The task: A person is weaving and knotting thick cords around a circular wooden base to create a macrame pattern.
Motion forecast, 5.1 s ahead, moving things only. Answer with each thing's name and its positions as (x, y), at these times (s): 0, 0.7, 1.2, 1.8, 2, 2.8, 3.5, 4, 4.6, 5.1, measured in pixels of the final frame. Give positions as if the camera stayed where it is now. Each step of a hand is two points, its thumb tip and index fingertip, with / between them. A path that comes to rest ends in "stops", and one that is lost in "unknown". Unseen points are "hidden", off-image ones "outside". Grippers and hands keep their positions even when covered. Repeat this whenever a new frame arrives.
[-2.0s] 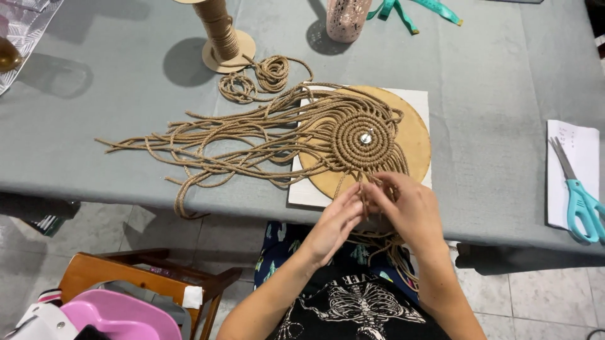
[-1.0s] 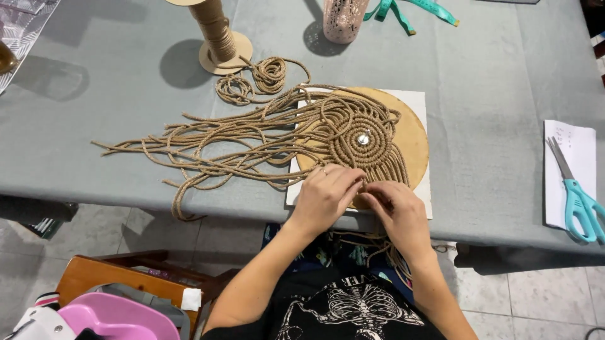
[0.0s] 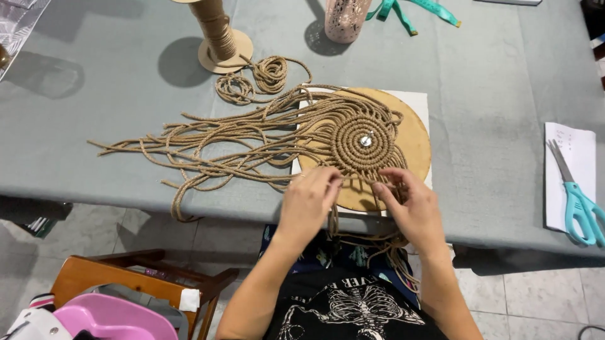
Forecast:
left hand: (341, 186)/(339, 180) (343, 180)/(355, 176) (336, 208)/(331, 207) (368, 168)/(371, 160) (367, 181)/(368, 167) (341, 254)/(322, 257) (370, 197)/(358, 181) (353, 186)/(347, 179) (340, 189)/(338, 184) (353, 174)/(345, 164)
right hand: (374, 187)/(379, 172) (373, 179)/(368, 171) (363, 175)/(369, 172) (378, 176)/(378, 162) (371, 179)/(373, 169) (374, 181)/(376, 183) (370, 176)/(369, 179) (369, 181)/(371, 174) (363, 173)/(370, 172) (371, 198)/(385, 194)

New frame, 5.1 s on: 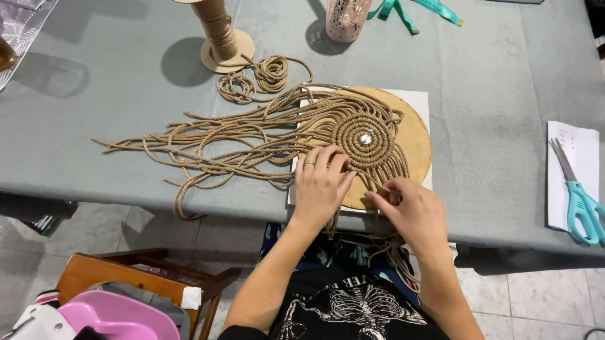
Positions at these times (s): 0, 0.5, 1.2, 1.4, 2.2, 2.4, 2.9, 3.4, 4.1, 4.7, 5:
left hand: (354, 172)/(346, 162) (383, 227)/(381, 204) (372, 187)/(371, 175) (370, 177)/(370, 170) (364, 215)/(355, 185) (371, 194)/(368, 184) (361, 177)/(358, 171) (353, 179)/(348, 182) (375, 168)/(378, 155) (368, 174)/(368, 166) (369, 188)/(366, 181)
right hand: (372, 195)/(385, 192) (375, 186)/(379, 174) (386, 170)/(390, 160) (375, 185)/(376, 179) (372, 183)/(373, 181) (381, 179)/(378, 174) (376, 182)/(374, 168) (369, 175)/(370, 169) (382, 175)/(381, 164) (381, 180)/(380, 177) (375, 180)/(377, 183)

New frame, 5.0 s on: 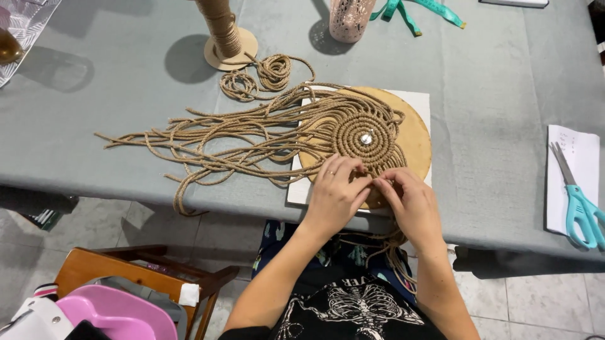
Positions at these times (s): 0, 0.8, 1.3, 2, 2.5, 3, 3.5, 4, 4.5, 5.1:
left hand: (370, 188)/(367, 180) (354, 185)/(355, 175) (364, 181)/(358, 176) (355, 193)/(351, 184) (359, 172)/(358, 167) (360, 180)/(350, 177) (354, 181)/(349, 182) (363, 171)/(355, 161) (371, 211)/(350, 163) (375, 214)/(358, 165)
right hand: (376, 179)/(379, 182) (380, 178)/(378, 179) (378, 177)/(378, 170) (369, 171)/(375, 169) (364, 177)/(370, 175) (370, 176)/(372, 167) (370, 173)/(373, 169) (368, 173)/(374, 161) (381, 170)/(386, 145) (378, 170)/(379, 152)

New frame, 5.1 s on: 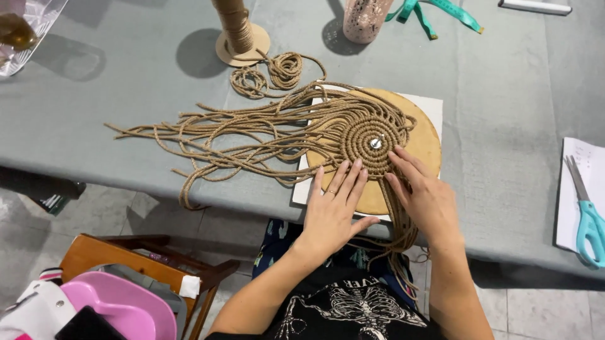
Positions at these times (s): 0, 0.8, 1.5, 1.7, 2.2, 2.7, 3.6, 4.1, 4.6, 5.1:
cut length of brown cord: (285, 67) (289, 66) (444, 128) (401, 176) (323, 225) (374, 226) (322, 241) (326, 241) (397, 197) (394, 190)
left hand: (381, 220)/(367, 170) (295, 56)/(291, 57) (433, 126)/(412, 122) (335, 184)/(333, 186) (100, 228)/(114, 235) (373, 232)/(376, 223) (193, 239)/(237, 255) (249, 208)/(259, 206) (394, 196)/(396, 186) (398, 197)/(399, 187)
right hand: (387, 176)/(388, 158) (428, 193)/(426, 176) (441, 139)/(432, 154) (553, 169)/(519, 189) outside (378, 228)/(375, 222) (382, 233)/(382, 230) (382, 254)/(385, 252) (402, 201)/(399, 202) (398, 200)/(392, 203)

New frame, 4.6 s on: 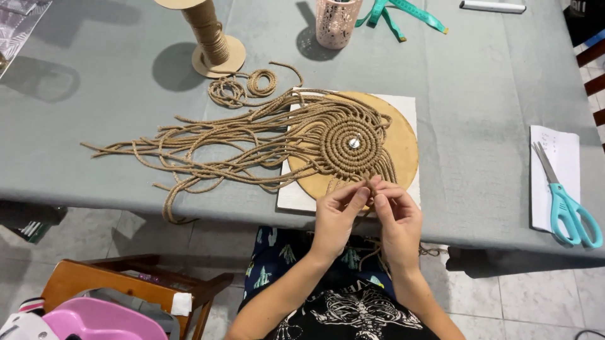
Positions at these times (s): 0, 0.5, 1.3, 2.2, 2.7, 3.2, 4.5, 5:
cut length of brown cord: (371, 191) (369, 185) (284, 225) (355, 229) (365, 204) (363, 201) (344, 204) (345, 213)
left hand: (370, 190)/(371, 181) (373, 191)/(374, 181) (125, 236)/(122, 231) (322, 245)/(326, 213) (366, 211)/(373, 214) (355, 211)/(363, 219) (369, 177)/(370, 184) (368, 189)/(375, 183)
right hand: (379, 195)/(376, 196) (376, 194)/(371, 198) (412, 215)/(405, 230) (381, 221)/(372, 214) (375, 197)/(369, 190) (375, 188)/(382, 188) (365, 175)/(361, 171) (369, 180)/(363, 179)

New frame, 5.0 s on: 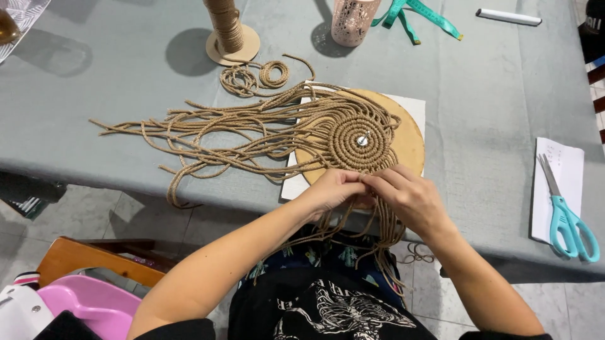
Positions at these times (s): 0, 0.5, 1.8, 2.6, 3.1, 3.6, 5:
cut length of brown cord: (348, 212) (352, 202) (363, 203) (361, 209) (357, 208) (356, 208) (364, 203)
left hand: (373, 190)/(379, 184) (366, 179)/(372, 184) (372, 170)/(375, 181) (376, 186)/(382, 179) (374, 183)/(377, 180) (377, 180)/(379, 181) (367, 183)/(373, 178)
right hand: (375, 180)/(369, 179) (373, 186)/(376, 175) (383, 206)/(389, 180) (346, 232)/(340, 240) (378, 191)/(381, 170) (377, 187)/(380, 184) (381, 187)/(383, 177)

